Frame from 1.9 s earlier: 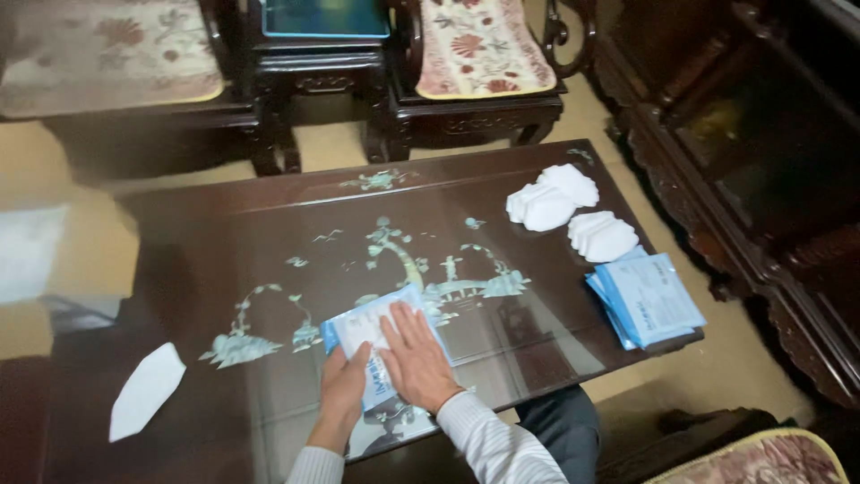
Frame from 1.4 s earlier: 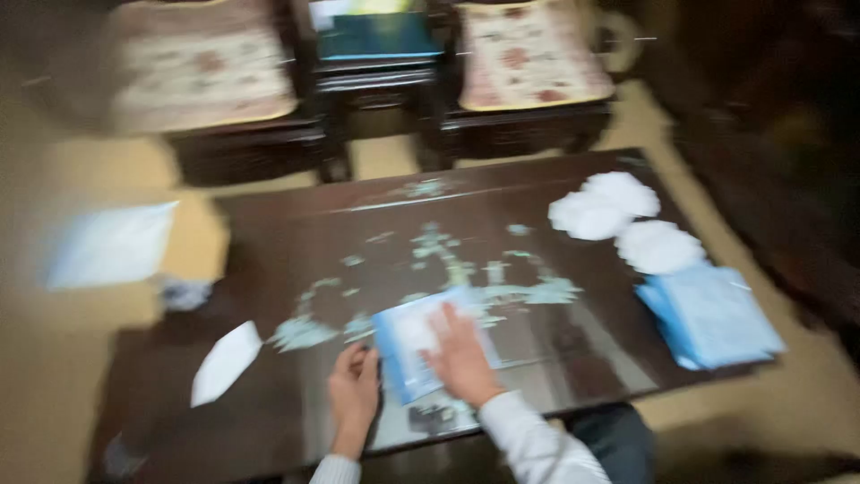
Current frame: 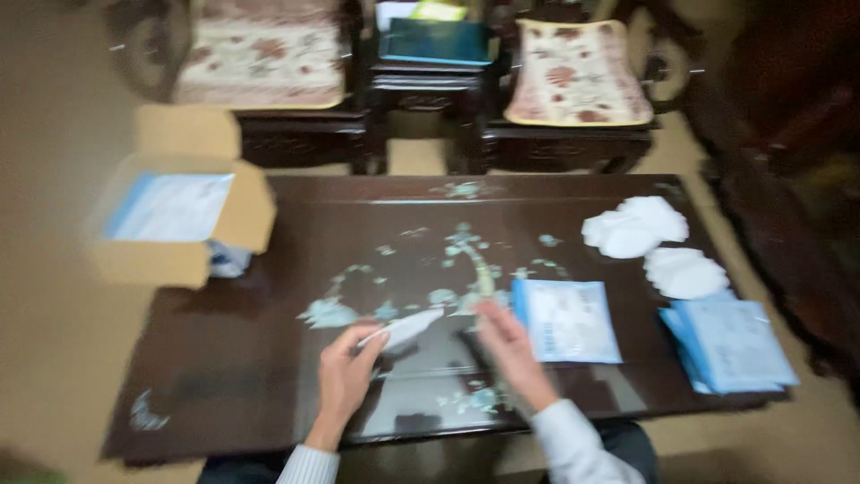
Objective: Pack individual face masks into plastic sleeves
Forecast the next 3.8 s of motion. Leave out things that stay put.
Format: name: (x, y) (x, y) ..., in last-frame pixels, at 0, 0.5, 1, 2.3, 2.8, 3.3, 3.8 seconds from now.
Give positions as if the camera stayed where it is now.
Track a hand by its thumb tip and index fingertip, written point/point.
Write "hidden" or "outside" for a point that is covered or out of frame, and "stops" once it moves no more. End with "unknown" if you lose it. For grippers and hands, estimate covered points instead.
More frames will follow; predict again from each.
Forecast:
blue and white plastic sleeve: (567, 321) (567, 321) (567, 321) (565, 325) (493, 332) (455, 349) (468, 343)
white folded face mask: (404, 328) hidden hidden (422, 341) (452, 352) (417, 357) hidden

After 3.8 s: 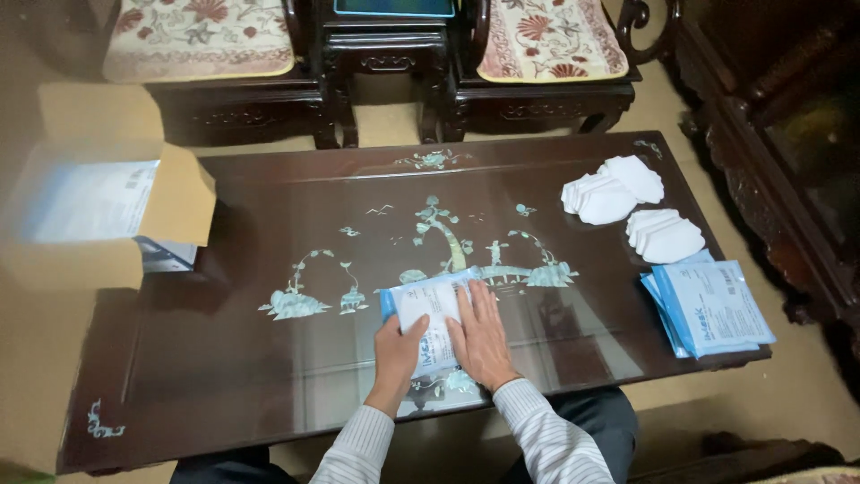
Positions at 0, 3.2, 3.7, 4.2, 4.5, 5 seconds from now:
blue and white plastic sleeve: (435, 320) hidden hidden hidden (78, 193) (78, 193)
stack of white face masks: (664, 237) (650, 225) (612, 254) (593, 275) (466, 269) (254, 285)
right hand: (448, 321)/(459, 287) (674, 240)/(677, 210) (623, 252)/(622, 239) (596, 266)/(599, 251) (474, 266)/(476, 255) (460, 306)/(481, 280)

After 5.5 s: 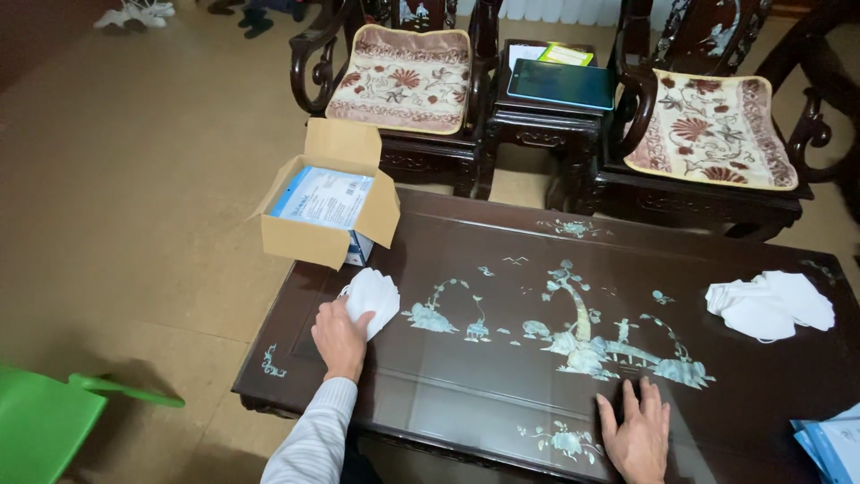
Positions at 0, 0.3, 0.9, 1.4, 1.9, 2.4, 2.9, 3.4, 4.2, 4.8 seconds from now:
white folded face mask: hidden (445, 319) (516, 348) (518, 343) (517, 363) (516, 359) (521, 361) (521, 368) (541, 376) (512, 369)
blue and white plastic sleeve: (837, 445) (837, 445) (837, 445) (837, 445) (837, 445) (837, 445) outside (669, 376) (596, 365) (541, 370)
left hand: (372, 315)/(344, 300) (434, 330)/(432, 331) (506, 340)/(505, 347) (512, 359)/(514, 355) (485, 331)/(514, 339) (513, 357)/(509, 350) (520, 361)/(515, 354) (521, 359)/(511, 354) (543, 368)/(538, 370) (518, 345)/(518, 355)
right hand: (601, 402)/(627, 381) (612, 384)/(625, 367) (526, 361)/(527, 364) (529, 364)/(527, 363) (534, 361)/(535, 361) (761, 443)/(792, 440) outside (640, 400)/(648, 395) (571, 386)/(574, 388) (550, 368)/(560, 346)

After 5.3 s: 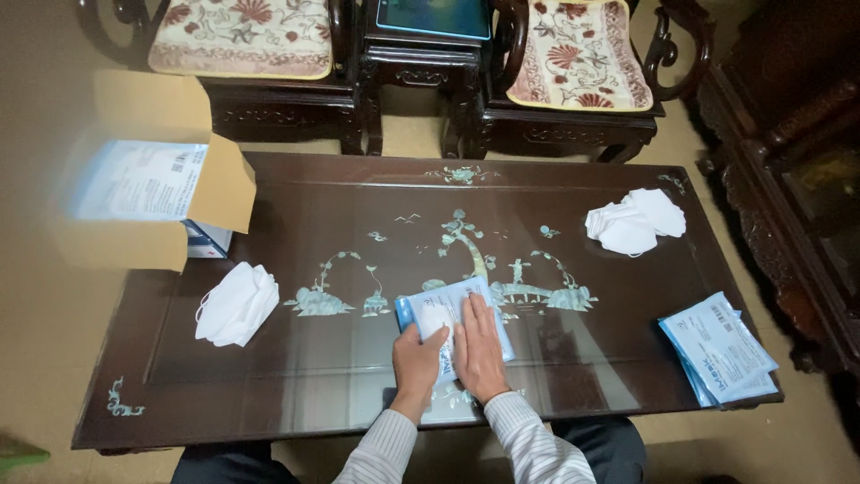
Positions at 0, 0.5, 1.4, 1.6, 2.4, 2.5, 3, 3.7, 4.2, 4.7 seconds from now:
blue and white plastic sleeve: (454, 327) (455, 327) (530, 319) (555, 318) (551, 321) stops
white folded face mask: hidden hidden hidden (234, 300) (309, 297) (369, 319) (418, 308) (417, 306) (423, 340) (418, 336)
left hand: (451, 328)/(442, 329) (436, 329)/(439, 325) (293, 319)/(292, 318) (225, 315)/(201, 304) (287, 316)/(287, 314) (346, 319)/(344, 321) (413, 321)/(412, 324) (416, 326)/(418, 325) (410, 340)/(418, 328) (412, 325)/(412, 323)
right hand: (457, 329)/(464, 298) (454, 333)/(459, 302) (509, 331)/(522, 301) (534, 325)/(547, 300) (516, 316)/(531, 292) (478, 312)/(468, 303) (428, 321)/(427, 325) (425, 327)/(426, 332) (438, 335)/(430, 329) (453, 324)/(462, 313)

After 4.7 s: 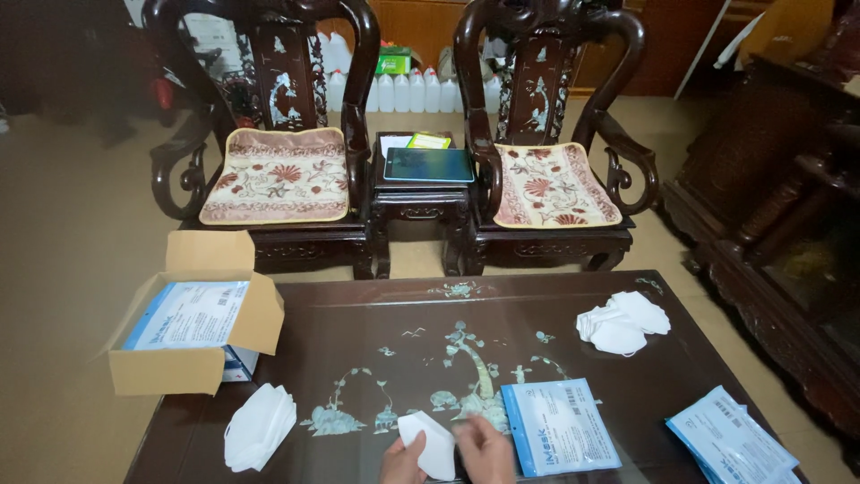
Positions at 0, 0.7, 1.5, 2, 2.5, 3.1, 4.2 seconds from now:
blue and white plastic sleeve: (559, 426) (557, 417) (478, 425) (471, 436) (468, 428) (472, 432) (580, 411)
white folded face mask: (429, 444) (429, 438) (443, 453) hidden hidden hidden hidden
left hand: (421, 432)/(422, 431) (422, 429)/(427, 425) (439, 446)/(422, 450) (436, 421)/(438, 432) (461, 433)/(445, 445) (454, 435)/(458, 438) (324, 429)/(324, 421)
right hand: (460, 425)/(469, 414) (525, 425)/(535, 423) (460, 452)/(462, 448) (470, 433)/(479, 404) (471, 437)/(477, 405) (467, 441)/(472, 406) (571, 418)/(574, 397)

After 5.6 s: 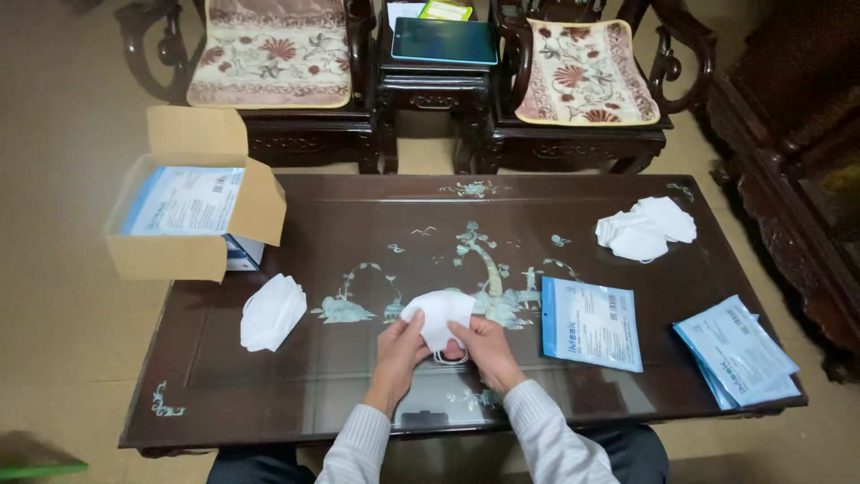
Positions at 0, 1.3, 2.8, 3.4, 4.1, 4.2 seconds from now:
blue and white plastic sleeve: (591, 323) (591, 323) (497, 319) (469, 337) stops
white folded face mask: (439, 316) (433, 332) (457, 353) (438, 348) hidden hidden
left hand: (425, 319)/(430, 319) (436, 323)/(431, 324) (454, 342)/(451, 347) (444, 308)/(447, 327) (464, 338)/(455, 342) (465, 336)/(459, 339)
right hand: (448, 326)/(446, 333) (453, 328)/(458, 322) (479, 343)/(480, 346) (475, 335)/(484, 310) (473, 341)/(479, 312) (472, 341)/(478, 312)

